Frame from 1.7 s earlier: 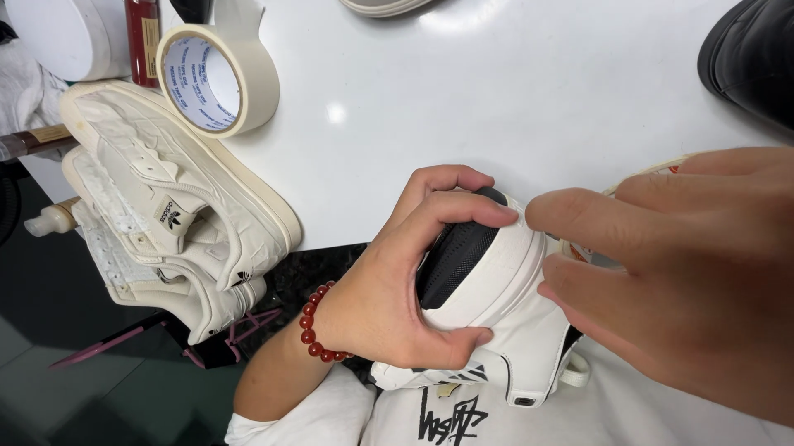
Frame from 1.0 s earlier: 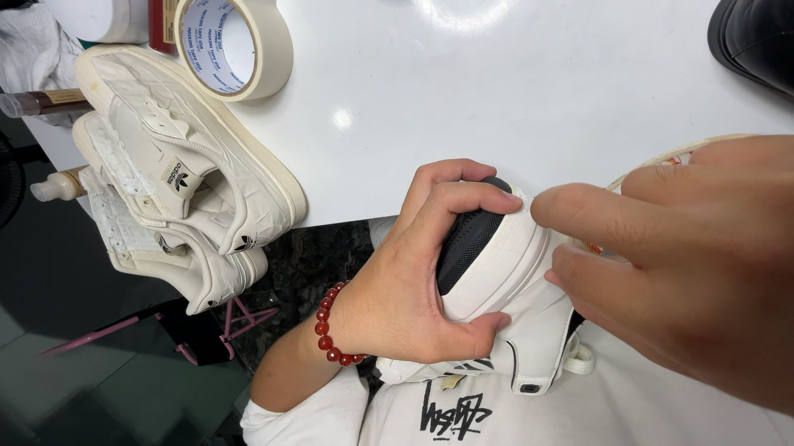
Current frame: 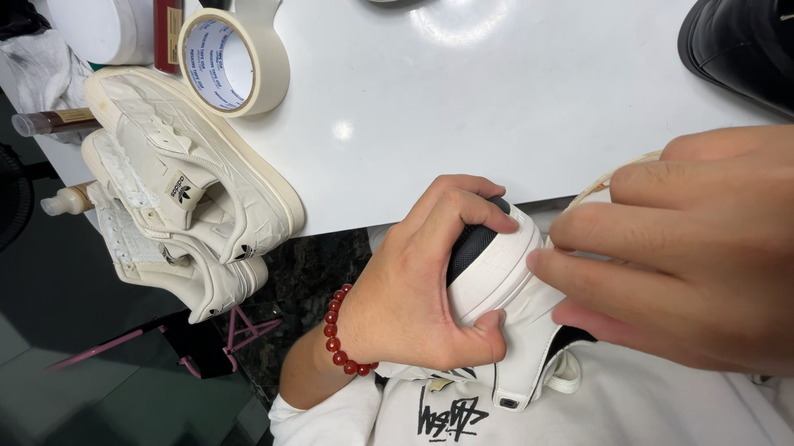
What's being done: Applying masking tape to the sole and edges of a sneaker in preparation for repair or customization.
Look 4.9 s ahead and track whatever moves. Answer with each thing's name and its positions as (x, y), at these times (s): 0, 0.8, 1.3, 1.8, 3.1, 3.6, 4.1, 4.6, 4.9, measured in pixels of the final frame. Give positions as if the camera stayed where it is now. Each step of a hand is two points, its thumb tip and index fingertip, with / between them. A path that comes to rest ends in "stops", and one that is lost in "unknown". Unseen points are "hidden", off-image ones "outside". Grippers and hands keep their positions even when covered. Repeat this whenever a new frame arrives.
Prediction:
white sneaker with black sole: (509, 291) (517, 299) (523, 313) (523, 313) (506, 310) (488, 336) (462, 379) (440, 419) (426, 426)
masking tape roll with orange label: (627, 204) (643, 238) (642, 244) hidden hidden (617, 287) (613, 290) (629, 311) (637, 289)
left hand: (493, 318)/(497, 226) (521, 336)/(508, 243) (526, 348)/(508, 260) (530, 354)/(504, 269) (520, 343)/(499, 289) (475, 368)/(485, 312) (435, 398)/(459, 350) (410, 426)/(434, 393) (407, 436)/(421, 402)
right hand: (580, 315)/(558, 258) (587, 324)/(563, 283) (598, 340)/(577, 291) (572, 317)/(604, 313) (559, 332)/(568, 292) (560, 374)/(563, 310) (617, 372)/(547, 337) (660, 347)/(554, 363) (681, 338)/(584, 338)

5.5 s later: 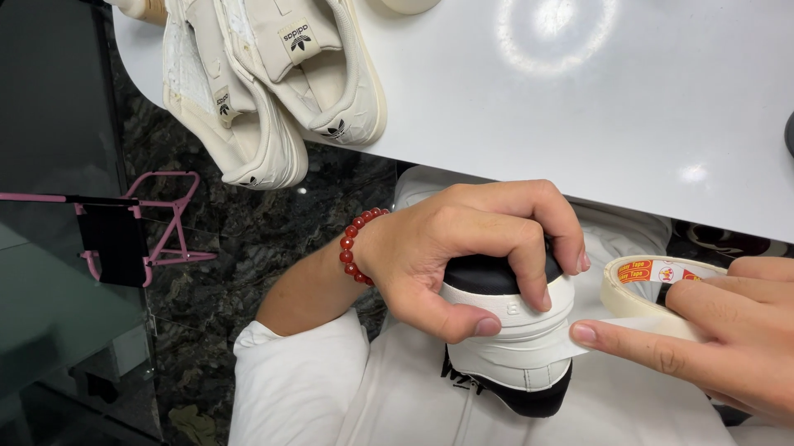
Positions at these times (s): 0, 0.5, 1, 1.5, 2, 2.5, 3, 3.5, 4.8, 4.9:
white sneaker with black sole: (511, 332) (517, 328) (514, 323) (513, 329) (520, 323) (524, 323) (528, 319) (532, 319) (528, 302) (529, 302)
masking tape roll with orange label: (664, 295) (663, 285) (665, 282) (637, 286) (633, 270) (648, 271) (625, 271) (622, 287) (599, 280) (599, 281)
left hand: (479, 324)/(520, 306) (475, 351)/(520, 309) (473, 348)/(527, 311) (472, 374)/(493, 323) (477, 365)/(489, 318) (479, 366)/(491, 320) (476, 374)/(479, 335) (447, 380)/(437, 341) (473, 405)/(461, 377) (470, 405)/(458, 377)
right hand: (672, 351)/(592, 332) (664, 349)/(583, 319) (664, 342)/(588, 316) (629, 328)/(557, 328) (610, 321)/(550, 321) (615, 339)/(557, 327) (601, 324)/(557, 341) (624, 370)/(567, 349) (602, 348)/(544, 325) (599, 352)/(539, 330)

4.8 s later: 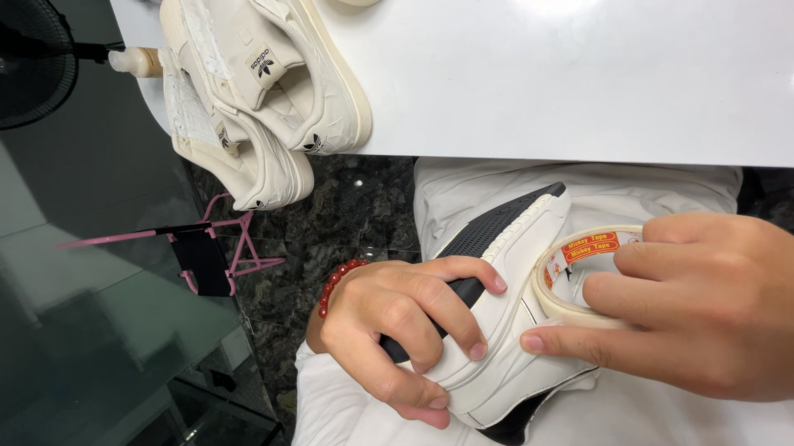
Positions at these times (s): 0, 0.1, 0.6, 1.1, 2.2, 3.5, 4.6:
white sneaker with black sole: (502, 316) (505, 315) (506, 288) (515, 240) (531, 140) (525, 119) (502, 120)
masking tape roll with orange label: (595, 275) (598, 275) (587, 267) (650, 246) (662, 154) (629, 121) (593, 94)
left hand: (450, 429)/(433, 403) (448, 429)/(431, 403) (449, 421)/(479, 397) (468, 380)/(499, 367) (492, 282)/(498, 284) (497, 234)/(502, 229) (499, 245)/(457, 122)
right hand: (610, 349)/(536, 332) (607, 353)/(533, 336) (601, 328)/(524, 324) (647, 338)/(551, 318) (592, 240)/(591, 209) (551, 198)/(647, 195) (618, 150)/(526, 141)

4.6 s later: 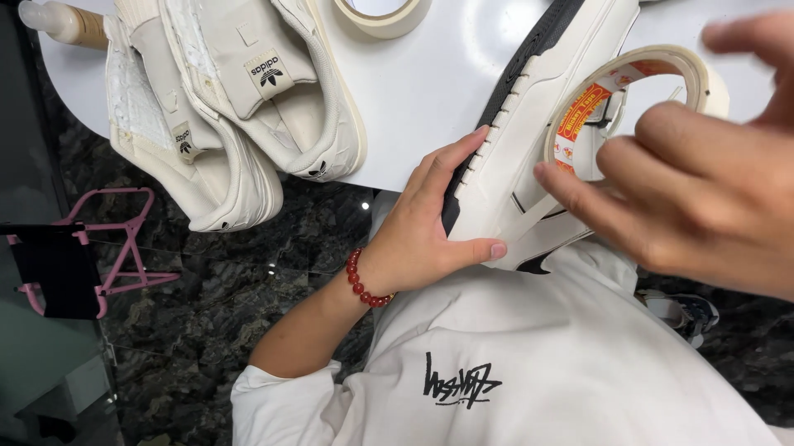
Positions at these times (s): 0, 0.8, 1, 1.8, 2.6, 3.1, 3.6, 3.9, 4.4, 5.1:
white sneaker with black sole: (527, 136) (513, 248) (488, 250) (355, 231) (445, 212) (448, 201) (449, 182) (439, 194) (458, 208) (489, 174)
masking tape roll with orange label: (633, 124) (632, 223) (661, 239) (703, 171) (714, 124) stops
left hand: (504, 255)/(481, 130) (450, 289)/(481, 203) (422, 296)/(459, 206) (281, 273)/(318, 183) (414, 295)/(437, 178) (467, 255)/(464, 158) (425, 224)/(411, 136) (419, 229)/(406, 149) (440, 255)/(423, 174) (481, 263)/(478, 174)
right hand: (633, 178)/(556, 158) (665, 257)/(618, 218) (684, 283)/(614, 240) (703, 159)/(715, 137) (527, 307)/(523, 204) (485, 250)/(488, 211) (492, 195)/(501, 137) (482, 202)/(483, 165) (544, 222)/(562, 148) (500, 301)/(509, 270)

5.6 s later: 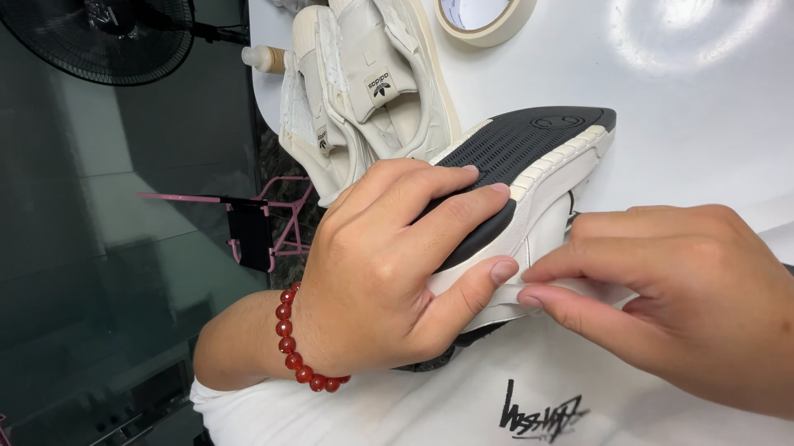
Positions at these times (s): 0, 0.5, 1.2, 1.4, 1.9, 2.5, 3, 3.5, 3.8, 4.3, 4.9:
white sneaker with black sole: (515, 204) (494, 215) (492, 209) (494, 207) (485, 212) (484, 195) (507, 147) (501, 141) (507, 144) (503, 133) (510, 134)
left hand: (506, 267)/(493, 191) (457, 298)/(419, 209) (459, 300)/(434, 233) (461, 294)/(435, 228) (456, 291)/(432, 224) (460, 264)/(426, 204) (463, 183)/(458, 82) (457, 189)/(449, 56) (455, 187)/(413, 62) (438, 180)/(402, 69) (450, 191)/(409, 79)
right hand: (548, 305)/(546, 288) (554, 317)/(545, 300) (564, 302)/(551, 295) (563, 288)/(551, 281) (520, 274)/(521, 255) (520, 256)/(517, 231) (561, 202)/(558, 194) (555, 216)/(553, 206) (544, 219)/(544, 207) (524, 207)/(527, 191) (517, 198)/(534, 188)

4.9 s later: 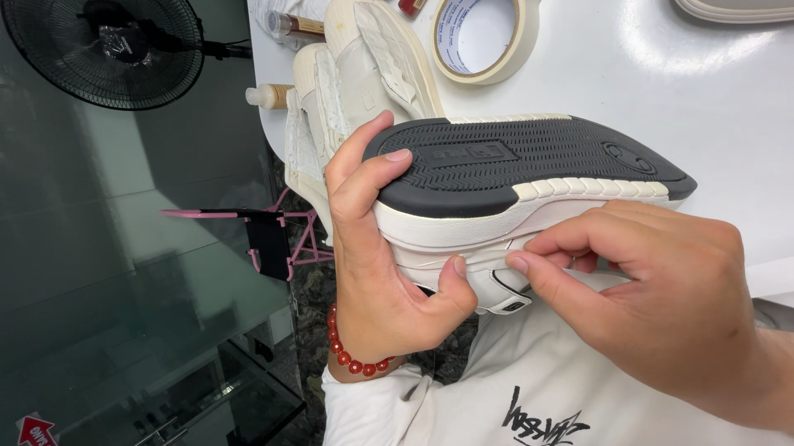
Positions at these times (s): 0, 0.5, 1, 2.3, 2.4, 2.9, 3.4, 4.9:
white sneaker with black sole: (511, 198) (513, 192) (522, 189) (535, 190) (537, 187) (547, 176) (531, 177) (534, 171)
left hand: (452, 255)/(397, 163) (447, 244)/(394, 160) (467, 234)/(389, 160) (466, 245)/(400, 180) (474, 240)/(403, 183) (472, 224)/(397, 171) (472, 224)/(391, 172) (471, 176)/(429, 105)
right hand: (524, 257)/(541, 247) (535, 261)/(545, 244) (534, 249)/(544, 238) (549, 246)/(561, 239) (547, 246)/(557, 236) (561, 238)/(579, 222) (588, 223)/(601, 211) (628, 238)/(636, 213)

